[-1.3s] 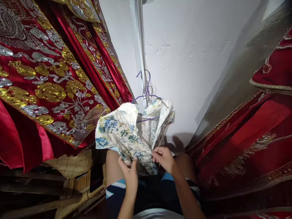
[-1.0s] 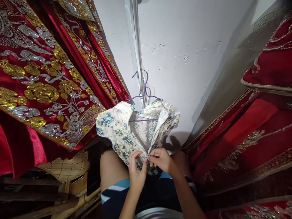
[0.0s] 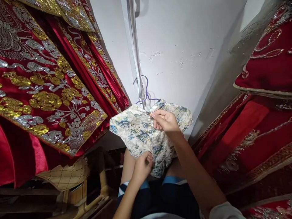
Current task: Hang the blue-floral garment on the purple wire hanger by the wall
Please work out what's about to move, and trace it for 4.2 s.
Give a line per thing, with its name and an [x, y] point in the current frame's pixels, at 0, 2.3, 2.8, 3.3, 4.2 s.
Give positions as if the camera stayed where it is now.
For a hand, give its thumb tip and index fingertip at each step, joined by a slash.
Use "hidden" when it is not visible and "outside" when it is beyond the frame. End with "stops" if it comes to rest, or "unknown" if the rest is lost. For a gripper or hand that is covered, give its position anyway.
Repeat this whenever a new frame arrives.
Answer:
blue-floral cream garment: [150, 135] [161, 167] [158, 179] [160, 172] [141, 154]
left hand: [153, 159]/[152, 161] [164, 146]/[164, 148] [154, 148]/[161, 149] [137, 170]/[128, 172] [112, 145]/[110, 150]
right hand: [151, 114]/[151, 118] [162, 147]/[158, 152] unknown

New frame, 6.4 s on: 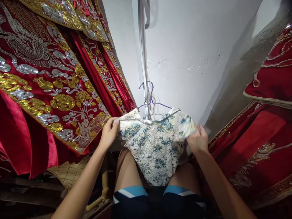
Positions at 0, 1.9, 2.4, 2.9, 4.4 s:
blue-floral cream garment: [154, 143] hidden hidden [140, 145] [145, 140]
purple wire hanger: [151, 105] hidden hidden [144, 108] [144, 108]
right hand: [195, 121]/[184, 119] [178, 169]/[162, 166] [172, 168]/[160, 171] [155, 158]/[154, 163] [151, 156]/[152, 164]

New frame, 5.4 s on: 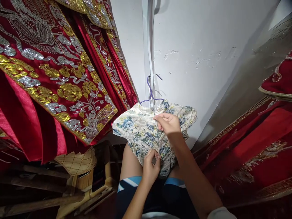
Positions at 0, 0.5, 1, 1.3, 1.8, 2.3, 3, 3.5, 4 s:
blue-floral cream garment: [152, 134] [150, 133] [154, 138] [153, 136] [152, 138] [160, 133] [164, 149] [170, 165] [177, 170]
left hand: [159, 155]/[158, 161] [156, 144]/[156, 145] [154, 113]/[154, 115] [142, 109]/[143, 111] [107, 115]/[106, 118] [123, 137]/[122, 131] [147, 134]/[148, 135] [172, 146]/[173, 149] [159, 179]/[154, 180]
right hand: [155, 115]/[154, 121] [159, 113]/[157, 116] [157, 115]/[157, 120] [156, 126]/[159, 131] [158, 141]/[162, 147] [164, 145]/[166, 151] [175, 152]/[178, 158] unknown

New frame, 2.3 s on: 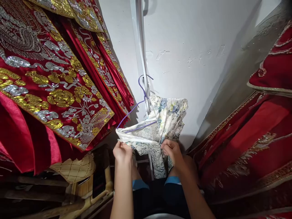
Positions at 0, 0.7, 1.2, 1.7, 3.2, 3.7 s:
blue-floral cream garment: [157, 133] [162, 149] [169, 165] [176, 169] [150, 146] [150, 150]
left hand: [121, 140]/[120, 134] [144, 135]/[145, 136] [169, 145]/[170, 148] [158, 179]/[154, 181] [122, 133]/[121, 138] [126, 125]/[127, 128]
right hand: [162, 145]/[164, 150] [173, 151]/[176, 157] unknown

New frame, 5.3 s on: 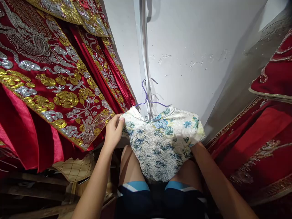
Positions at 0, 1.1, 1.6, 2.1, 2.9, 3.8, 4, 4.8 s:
blue-floral cream garment: [160, 141] [134, 189] [129, 175] [159, 137] [158, 142] [145, 141] [149, 138] [155, 136]
purple wire hanger: [148, 103] hidden hidden [169, 101] [152, 107] stops
right hand: [185, 121]/[183, 117] outside/[153, 203] [177, 141]/[176, 149] [212, 122]/[206, 124] [200, 134]/[201, 133] [158, 156]/[160, 165] [159, 158]/[159, 165] [156, 163]/[157, 169]

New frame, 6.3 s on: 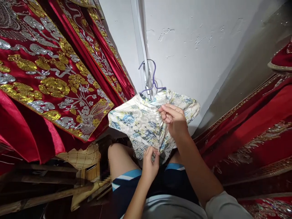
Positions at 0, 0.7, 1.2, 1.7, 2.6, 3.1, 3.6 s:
blue-floral cream garment: [151, 125] [162, 126] [150, 123] [157, 131] [157, 154] [187, 156] [157, 147]
left hand: [158, 152]/[158, 156] [157, 104]/[158, 107] unknown
right hand: [162, 105]/[159, 111] [162, 108]/[159, 115] [160, 131]/[161, 139] [168, 129]/[170, 136] [155, 154]/[148, 147] [204, 141]/[195, 135] [173, 128]/[177, 123]

